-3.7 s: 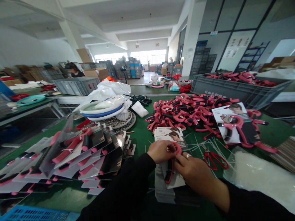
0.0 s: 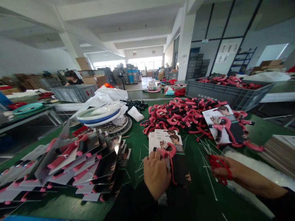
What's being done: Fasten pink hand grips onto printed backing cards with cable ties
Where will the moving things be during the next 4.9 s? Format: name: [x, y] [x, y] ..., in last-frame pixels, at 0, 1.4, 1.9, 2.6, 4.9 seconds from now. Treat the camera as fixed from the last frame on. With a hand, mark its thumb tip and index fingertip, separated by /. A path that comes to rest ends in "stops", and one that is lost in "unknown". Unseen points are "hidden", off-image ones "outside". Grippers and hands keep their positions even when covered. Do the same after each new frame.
pink and black hand grip: [171, 160] [167, 159] [165, 160] [165, 160] [65, 147]
printed backing card: [174, 163] [171, 163] [166, 162] [167, 161] [57, 150]
red-handled scissors: [218, 166] [177, 158] [183, 167] [174, 167] [194, 153]
left hand: [167, 167]/[166, 167] [159, 160]/[163, 161] [136, 156]/[134, 151] [155, 169]/[156, 166] [125, 159]/[123, 150]
right hand: [210, 167]/[206, 161] [180, 156]/[177, 159] [186, 174]/[182, 163] [177, 182]/[173, 170] [195, 153]/[192, 151]

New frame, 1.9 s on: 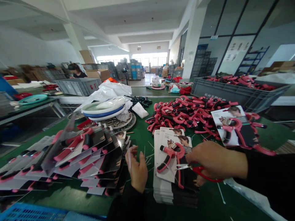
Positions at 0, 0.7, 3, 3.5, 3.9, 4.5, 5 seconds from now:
pink and black hand grip: [174, 160] [173, 159] [72, 139] stops
printed backing card: [175, 161] [176, 160] [65, 142] stops
red-handled scissors: [196, 169] [186, 168] [202, 154] [207, 155] stops
printed backing card: hidden hidden [177, 154] [173, 153] [174, 150] [185, 171] [194, 185]
white cable tie: hidden hidden hidden hidden [210, 138] [198, 157] [204, 177]
left hand: [143, 153]/[141, 148] [162, 168]/[164, 164] [133, 156]/[131, 146] [162, 154]/[155, 153] [163, 155]/[155, 155] [172, 176]/[167, 173] [188, 180]/[186, 174]
right hand: [198, 176]/[192, 164] [188, 184]/[182, 170] [202, 154]/[199, 151] [213, 146]/[214, 144] [209, 141]/[208, 147] [199, 156]/[197, 163] [195, 165]/[193, 168]

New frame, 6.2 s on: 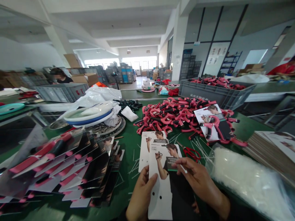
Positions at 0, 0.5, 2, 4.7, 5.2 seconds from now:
printed backing card: [170, 183] [172, 185] [157, 165] [155, 179] [169, 191]
white cable tie: [181, 166] [190, 153] [189, 164] [160, 197] hidden
left hand: [158, 172]/[154, 163] [161, 176]/[159, 167] [166, 175]/[162, 165] unknown
right hand: [178, 166]/[175, 166] [183, 157]/[181, 164] [181, 164]/[181, 168] [168, 190]/[159, 186] unknown

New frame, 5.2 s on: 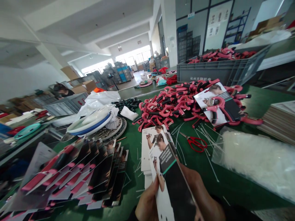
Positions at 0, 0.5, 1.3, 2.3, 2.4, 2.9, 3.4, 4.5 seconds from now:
printed backing card: [171, 187] [178, 181] [156, 164] [154, 159] stops
white cable tie: hidden hidden hidden hidden hidden hidden [192, 175] [165, 161]
left hand: [159, 176]/[170, 178] [159, 173]/[165, 170] [148, 157]/[149, 159] [139, 172]/[138, 161] [147, 179]/[146, 169] [219, 214]/[217, 202] [191, 170]/[191, 177] [142, 171]/[141, 169]

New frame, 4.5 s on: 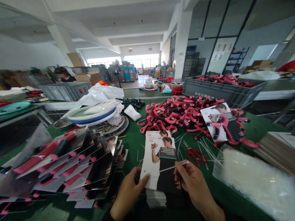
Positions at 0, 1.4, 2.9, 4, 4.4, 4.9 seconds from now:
printed backing card: [160, 165] [165, 168] [166, 162] [180, 162] [189, 162] [187, 168]
white cable tie: hidden [170, 166] [178, 163] hidden hidden hidden
white cable tie: [174, 167] [199, 183] [180, 178] [173, 175] [190, 179] [188, 184]
left hand: [147, 174]/[144, 172] [165, 186]/[157, 175] [165, 176]/[165, 174] [164, 166]/[167, 162] [188, 171]/[188, 177] [186, 168]/[184, 175]
right hand: [175, 161]/[177, 171] [199, 178]/[203, 190] [183, 173]/[187, 187] [184, 183]/[180, 174] [200, 184]/[198, 173] [197, 191]/[195, 181]

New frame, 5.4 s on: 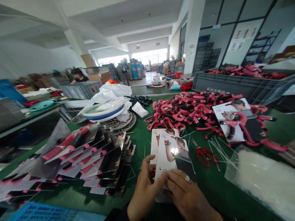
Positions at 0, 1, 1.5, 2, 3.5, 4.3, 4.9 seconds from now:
printed backing card: [174, 165] [171, 165] [171, 165] [167, 164] stops
white cable tie: [191, 164] [169, 179] [177, 178] [177, 179] hidden hidden hidden
white cable tie: [161, 170] [144, 167] [153, 176] hidden hidden hidden hidden
pink and black hand grip: hidden [200, 121] [207, 120] [180, 145] [169, 165] [167, 166] [169, 164]
left hand: [163, 170]/[158, 159] [147, 166]/[148, 168] [158, 178]/[156, 166] [155, 168]/[150, 153] [154, 168]/[153, 155] [156, 172]/[155, 162] [169, 145]/[170, 144]
right hand: [171, 186]/[162, 178] [194, 123]/[195, 120] [202, 120]/[203, 120] [198, 144]/[194, 146] [179, 178]/[176, 168] [174, 165]/[171, 169] [169, 154]/[172, 151]

